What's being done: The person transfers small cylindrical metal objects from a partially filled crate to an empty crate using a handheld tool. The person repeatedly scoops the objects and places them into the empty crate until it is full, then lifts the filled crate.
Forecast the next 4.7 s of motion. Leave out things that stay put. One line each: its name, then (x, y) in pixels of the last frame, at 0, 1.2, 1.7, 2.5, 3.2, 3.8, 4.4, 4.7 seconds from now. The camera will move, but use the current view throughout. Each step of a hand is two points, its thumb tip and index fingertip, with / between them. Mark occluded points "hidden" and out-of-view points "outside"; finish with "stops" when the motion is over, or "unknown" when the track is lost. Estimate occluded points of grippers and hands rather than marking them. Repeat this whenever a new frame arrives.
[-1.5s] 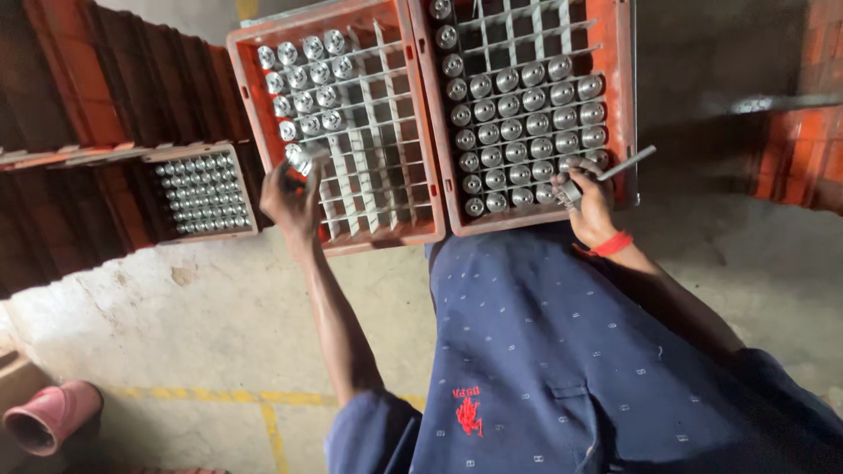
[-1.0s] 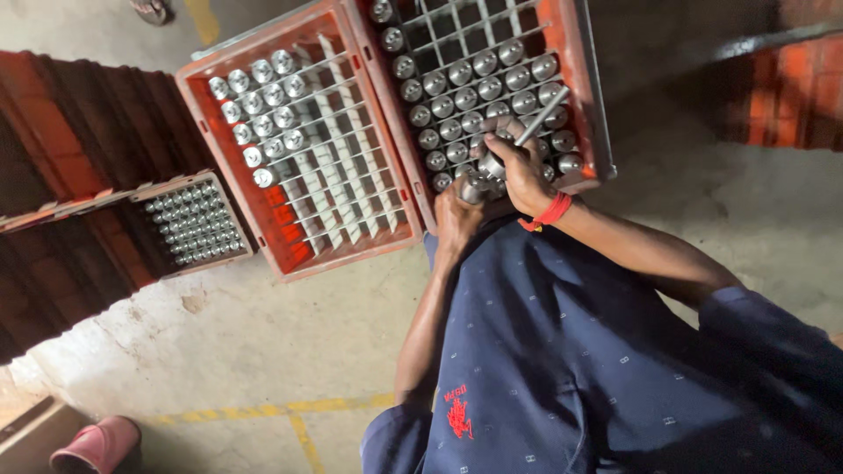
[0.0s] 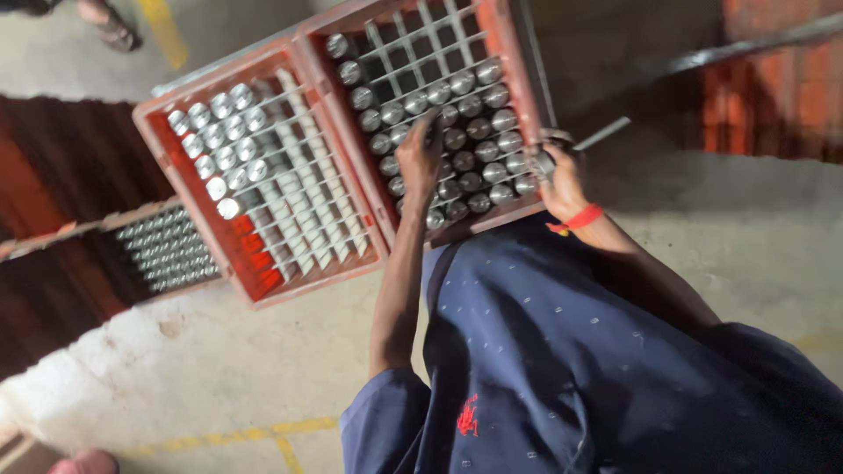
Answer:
metal gauge tool with rod handle: (562, 151) (478, 178) (562, 141) (557, 180) (465, 183) (512, 167) (567, 159) (587, 161)
small steel cylinder: (433, 126) (486, 72) stops
small steel cylinder: (228, 208) (454, 215) (443, 165) (382, 90) stops
small steel cylinder: (257, 169) (257, 169) (257, 169) (256, 169) (400, 213) (475, 208) (400, 84) (405, 80)
left hand: (429, 132)/(425, 110) (466, 223)/(460, 208) (458, 177)/(437, 152) (276, 158)/(246, 153) (417, 210)/(406, 198) (486, 219)/(476, 199) (391, 112)/(391, 92) (298, 165)/(279, 155)
right hand: (546, 144)/(546, 136) (456, 172)/(453, 166) (543, 132)/(545, 123) (540, 169)/(540, 160) (446, 176)/(444, 170) (494, 158)/(493, 151) (553, 144)/(552, 135) (597, 135)/(575, 144)

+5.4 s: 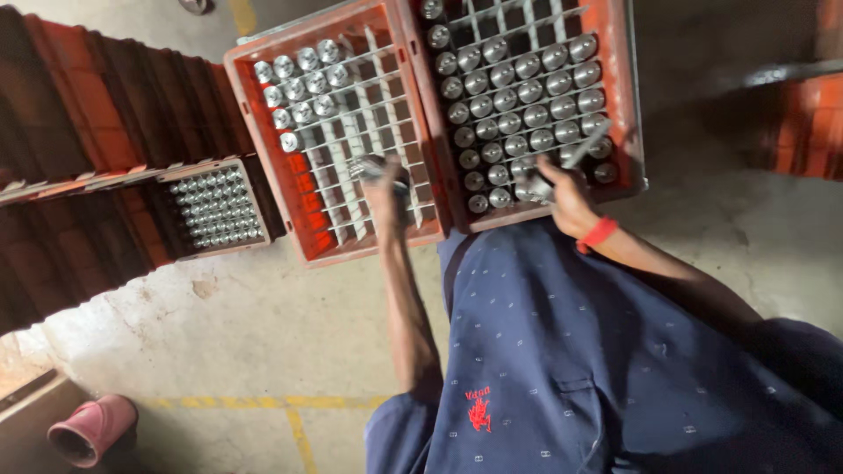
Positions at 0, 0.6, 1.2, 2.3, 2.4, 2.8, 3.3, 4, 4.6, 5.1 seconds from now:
metal gauge tool with rod handle: (558, 171) (553, 168) (617, 146) (543, 158) (540, 154) (568, 165) (607, 148) (657, 127) (621, 165) (572, 176)
small steel cylinder: (373, 169) (529, 198) (500, 59) (525, 40) stops
small steel cylinder: (290, 142) (290, 142) (290, 142) (448, 179) (495, 195) (538, 199) (567, 180) (537, 38) (554, 29) (554, 29)
small steel cylinder: (324, 105) (324, 105) (324, 105) (324, 105) (324, 105) (324, 105) (324, 105) (324, 105) (325, 105) (300, 146)
left hand: (391, 166)/(381, 170) (542, 214)/(529, 198) (496, 63)/(497, 40) (462, 184)/(457, 180) (507, 201)/(498, 186) (551, 215)/(538, 203) (577, 195)/(562, 181) (535, 55)/(540, 21) (342, 111)/(308, 95) (343, 135)/(317, 128)
right hand: (543, 156)/(533, 161) (536, 157)/(523, 164) (616, 126)/(600, 128) (532, 142)/(519, 143) (527, 140)/(514, 142) (550, 152)/(537, 161) (590, 130)/(578, 139) (657, 105)/(641, 104) (622, 149)/(596, 150) (556, 187)/(545, 166)

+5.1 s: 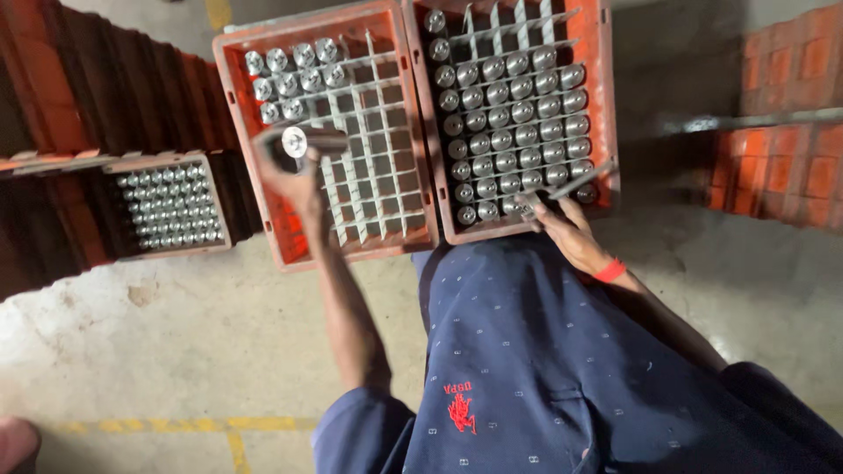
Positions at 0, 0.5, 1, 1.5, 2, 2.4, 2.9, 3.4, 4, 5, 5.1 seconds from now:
metal gauge tool with rod handle: (551, 198) (527, 178) (606, 153) (623, 168) (590, 174) (547, 181) (523, 195) (630, 152) (619, 183) (519, 183) (517, 185)
small steel cylinder: (295, 142) (493, 203) (528, 164) (508, 99) (573, 53) stops
small steel cylinder: (294, 109) (294, 109) (294, 109) (294, 109) (290, 111) (324, 168) (495, 215) (478, 137) (465, 50) stops
small steel cylinder: (270, 113) (270, 113) (270, 113) (270, 113) (270, 113) (270, 113) (270, 113) (270, 113) (270, 113) (463, 210) (485, 220)
left hand: (334, 138)/(307, 128) (493, 217)/(480, 191) (533, 178)/(510, 153) (497, 101)/(497, 78) (295, 104)/(274, 90) (353, 161)/(339, 155) (495, 226)/(491, 204) (488, 149)/(468, 125) (361, 86)/(337, 70) (471, 214)/(462, 199) (493, 229)/(484, 210)
right hand: (536, 207)/(526, 186) (516, 198)/(513, 165) (585, 166)/(589, 142) (604, 179)/(605, 167) (581, 190)/(586, 170) (534, 197)/(531, 175) (515, 217)/(511, 185) (608, 172)/(612, 153) (604, 199)/(606, 188) (512, 207)/(509, 179) (513, 212)/(508, 182)

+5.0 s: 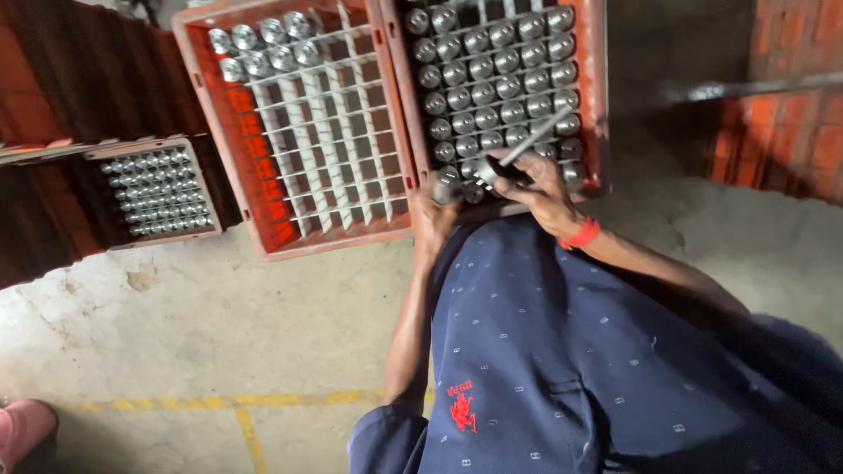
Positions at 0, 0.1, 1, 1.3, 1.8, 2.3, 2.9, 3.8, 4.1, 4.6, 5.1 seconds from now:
metal gauge tool with rod handle: (504, 161) (502, 163) (600, 129) (605, 152) (563, 159) (567, 162) (527, 157) (603, 148) (595, 162) (551, 152) (528, 169)
small steel cylinder: (448, 190) (471, 200) outside outside stops
small steel cylinder: (307, 53) (307, 53) (307, 53) (307, 53) (306, 49) (286, 95) (502, 177) (474, 7) stops
small steel cylinder: (296, 25) (296, 25) (296, 25) (296, 25) (296, 25) (296, 25) (296, 25) (296, 25) (300, 25) (377, 116) (500, 186)
left hand: (457, 193)/(448, 178) (480, 209)/(471, 189) (429, 15)/outside (340, 50)/(315, 31) (319, 49)/(285, 23) (316, 84)/(288, 75) (507, 186)/(495, 164) (358, 23)/(352, 1) (314, 21)/outside (400, 109)/(399, 108) (504, 197)/(501, 176)
right hand: (497, 186)/(494, 156) (498, 192)/(493, 159) (581, 146)/(583, 127) (585, 164)/(588, 146) (548, 172)/(550, 154) (549, 176)/(550, 154) (519, 178)/(514, 146) (583, 159)/(584, 150) (577, 169)/(576, 164) (538, 174)/(540, 150) (521, 191)/(517, 158)

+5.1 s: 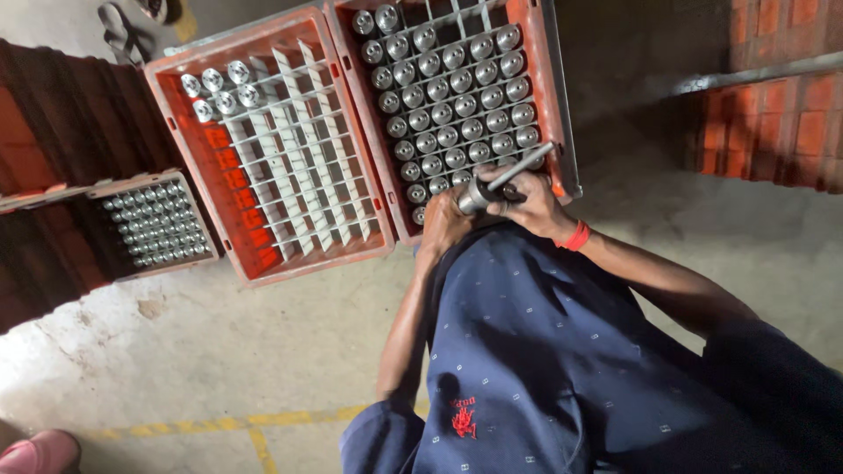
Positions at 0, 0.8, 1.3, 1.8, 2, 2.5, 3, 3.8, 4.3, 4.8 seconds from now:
metal gauge tool with rod handle: (494, 183) (586, 150) (560, 160) (494, 159) (471, 163) (506, 168) (592, 89) (566, 165) (506, 154) (487, 180)
small steel cylinder: (469, 200) (416, 4) stops
small steel cylinder: (249, 95) (249, 95) (249, 91) (374, 171) (442, 201) (478, 191) (450, 61) (449, 25) stops
small steel cylinder: (238, 72) (238, 72) (238, 72) (238, 72) (238, 72) (238, 72) (238, 72) (240, 68) (351, 142) (469, 199)
left hand: (479, 210)/(474, 189) (391, 51)/(387, 26) (271, 80)/(237, 71) (399, 165)/(384, 163) (453, 207)/(445, 187) (488, 202)/(480, 183) (457, 84)/(435, 52) (258, 57)/(218, 45) (373, 143)/(364, 136) (477, 213)/(472, 190)
right hand: (488, 205)/(482, 173) (569, 164)/(572, 143) (546, 173)/(547, 163) (485, 179)/(482, 152) (468, 189)/(463, 159) (502, 194)/(495, 163) (567, 111)/(569, 87) (553, 177)/(555, 160) (494, 176)/(492, 150) (486, 202)/(477, 174)

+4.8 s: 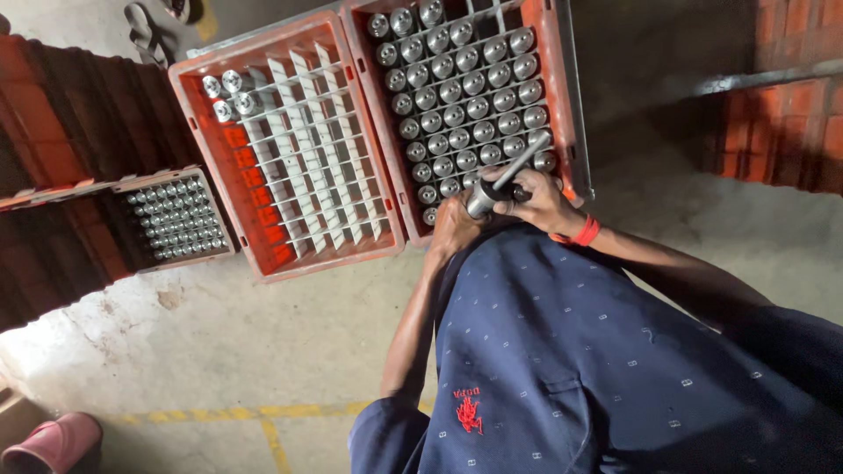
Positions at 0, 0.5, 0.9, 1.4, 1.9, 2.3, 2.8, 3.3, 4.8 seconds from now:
metal gauge tool with rod handle: (498, 183) (598, 115) (580, 155) (549, 174) (485, 164) (510, 176) (602, 133) (587, 153) (562, 103)
small steel cylinder: (479, 201) (451, 21) outside stops
small steel cylinder: (245, 103) (245, 103) (245, 103) (235, 105) (446, 194) (489, 197) (477, 30) (496, 16) (496, 16)
small steel cylinder: (223, 111) (223, 111) (223, 111) (223, 111) (223, 111) (223, 111) (223, 111) (225, 108) (455, 117)
left hand: (487, 215)/(483, 192) (452, 39)/outside (338, 83)/(327, 71) (262, 111)/(225, 96) (455, 198)/(445, 179) (501, 211)/(490, 189) (482, 40)/(485, 5) (241, 102)/(197, 87) (483, 122)/(451, 98)
right hand: (496, 206)/(488, 177) (577, 127)/(580, 109) (560, 167)/(561, 154) (536, 186)/(536, 171) (477, 189)/(475, 162) (510, 192)/(506, 167) (585, 144)/(591, 128) (567, 163)/(573, 146) (539, 124)/(538, 107)

